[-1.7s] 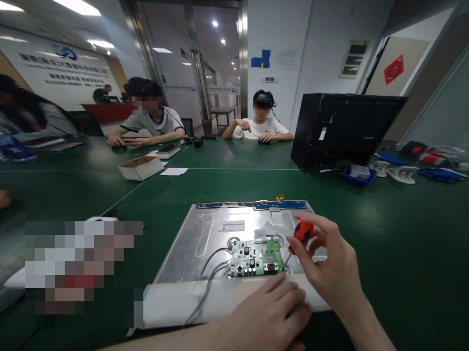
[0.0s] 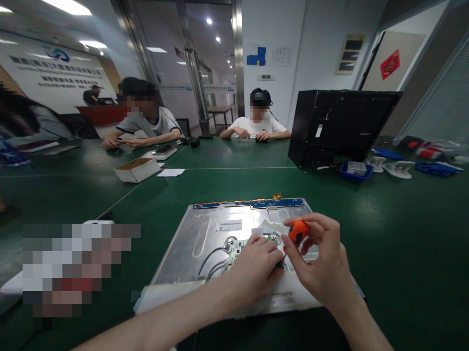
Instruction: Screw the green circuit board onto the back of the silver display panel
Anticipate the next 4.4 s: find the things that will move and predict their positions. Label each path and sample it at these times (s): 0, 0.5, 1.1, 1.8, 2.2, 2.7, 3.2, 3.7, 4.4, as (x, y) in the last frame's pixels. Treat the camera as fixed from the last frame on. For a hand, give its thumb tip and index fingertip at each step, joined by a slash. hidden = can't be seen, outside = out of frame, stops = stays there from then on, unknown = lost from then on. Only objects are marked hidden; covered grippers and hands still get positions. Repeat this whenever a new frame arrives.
orange and black screwdriver: (295, 235) (290, 231) (295, 232) (292, 232) (289, 230) (286, 227) (286, 228) (290, 227) (339, 225)
left hand: (280, 269)/(284, 265) (280, 266)/(284, 263) (280, 265)/(286, 262) (279, 267)/(284, 264) (278, 267)/(285, 262) (280, 265)/(285, 259) (281, 265)/(284, 258) (280, 266)/(285, 260) (232, 239)/(233, 228)
right hand: (286, 238)/(298, 222) (286, 239)/(289, 217) (288, 238)/(292, 220) (286, 238)/(289, 215) (292, 236)/(283, 212) (287, 239)/(286, 214) (287, 238)/(286, 213) (290, 238)/(291, 213) (326, 227)/(329, 202)

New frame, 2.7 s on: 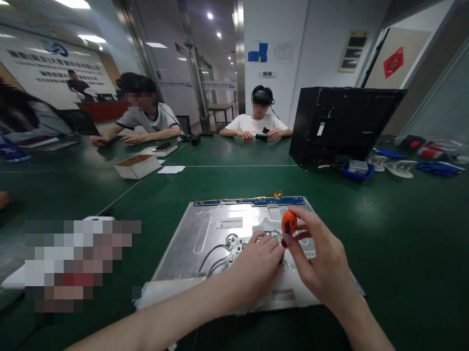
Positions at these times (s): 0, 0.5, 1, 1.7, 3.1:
orange and black screwdriver: (288, 225) (288, 226) (292, 225) (342, 223) (350, 228)
silver display panel: (245, 251) (245, 251) (245, 251) (247, 254) (319, 246)
left hand: (281, 262)/(286, 256) (281, 263)/(284, 256) (281, 264)/(286, 258) (233, 236)/(234, 226) (259, 296)/(269, 257)
right hand: (289, 236)/(288, 211) (289, 236)/(288, 211) (292, 236)/(294, 211) (329, 225)/(332, 200) (337, 225)/(340, 228)

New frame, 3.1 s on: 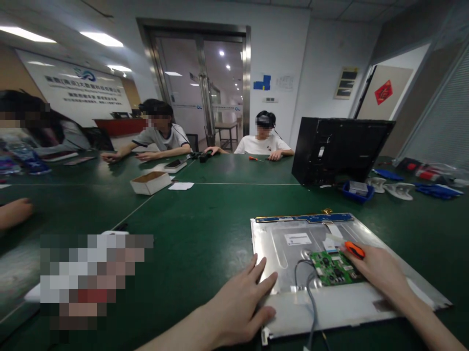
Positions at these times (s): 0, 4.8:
silver display panel: (326, 267) (371, 242)
left hand: (269, 320)/(277, 278) (356, 297)/(327, 249)

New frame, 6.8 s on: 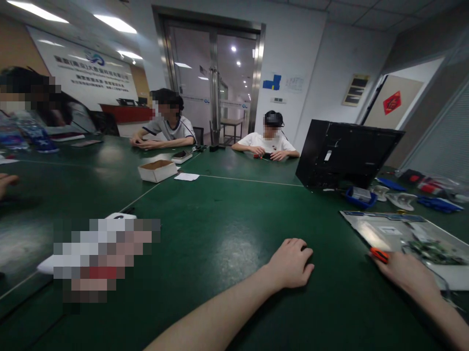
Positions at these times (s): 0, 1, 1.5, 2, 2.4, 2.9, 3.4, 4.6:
orange and black screwdriver: (380, 255) (230, 338) (311, 274) (288, 269) (276, 256) (277, 257) (280, 256) (282, 253)
silver display panel: (412, 242) (314, 272) (256, 278) (239, 275) stops
left hand: (316, 268)/(314, 254) (277, 246)/(279, 235) (226, 250)/(234, 235) (214, 240)/(219, 238) (223, 246)/(226, 242) (221, 245)/(220, 249) (213, 278)/(210, 276) (214, 282)/(216, 281)
right hand: (373, 254)/(384, 271) outside/(232, 282) (312, 282)/(292, 264) (290, 275)/(282, 274) (279, 260)/(266, 249) (284, 261)/(272, 258) (283, 260)/(274, 259) (283, 257)/(276, 257)

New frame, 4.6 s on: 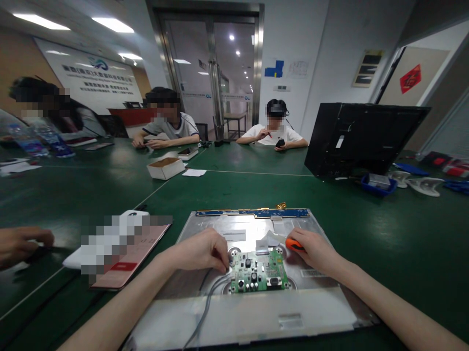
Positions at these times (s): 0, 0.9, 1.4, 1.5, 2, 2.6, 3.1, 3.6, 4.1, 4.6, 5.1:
orange and black screwdriver: (295, 245) (294, 244) (243, 234) (238, 233) (278, 293) (282, 272) (282, 243) (273, 227) (275, 245) (273, 280) (291, 239)
green circuit board: (258, 272) (258, 272) (258, 272) (258, 272) (255, 272) (256, 272) (256, 258) (254, 241) (255, 258) (252, 272) (292, 278)
left hand: (227, 275)/(229, 274) (231, 238)/(230, 242) (228, 237)/(231, 238) (227, 238)/(230, 239) (229, 237)/(232, 238) (230, 235)/(233, 237) (231, 235)/(233, 236) (229, 237)/(233, 238) (229, 236)/(233, 236) (231, 237)/(234, 237) (233, 230)/(239, 225)
right hand: (296, 248)/(289, 249) (298, 247)/(287, 247) (242, 240)/(240, 234) (235, 241)/(233, 230) (275, 300)/(258, 272) (275, 257)/(269, 252) (276, 240)/(266, 235) (263, 230)/(266, 231) (270, 251)/(267, 242) (270, 297)/(270, 282) (286, 246)/(277, 230)

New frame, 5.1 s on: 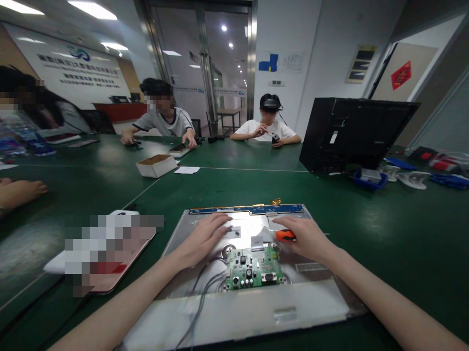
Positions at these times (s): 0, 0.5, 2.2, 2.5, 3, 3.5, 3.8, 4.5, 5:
orange and black screwdriver: (286, 235) (299, 235) (323, 212) (301, 215) (300, 224) stops
left hand: (227, 228)/(233, 222) (234, 236)/(239, 223) (266, 239)/(266, 225) (257, 232)/(261, 228) (249, 233)/(252, 237) (262, 251)/(264, 255) (262, 251)/(264, 255) (261, 252)/(262, 255) (260, 255)/(262, 257)
right hand: (281, 241)/(271, 226) (291, 237)/(286, 228) (305, 213)/(300, 218) (307, 189)/(287, 215) (300, 200)/(284, 224) (298, 201)/(282, 224) stops

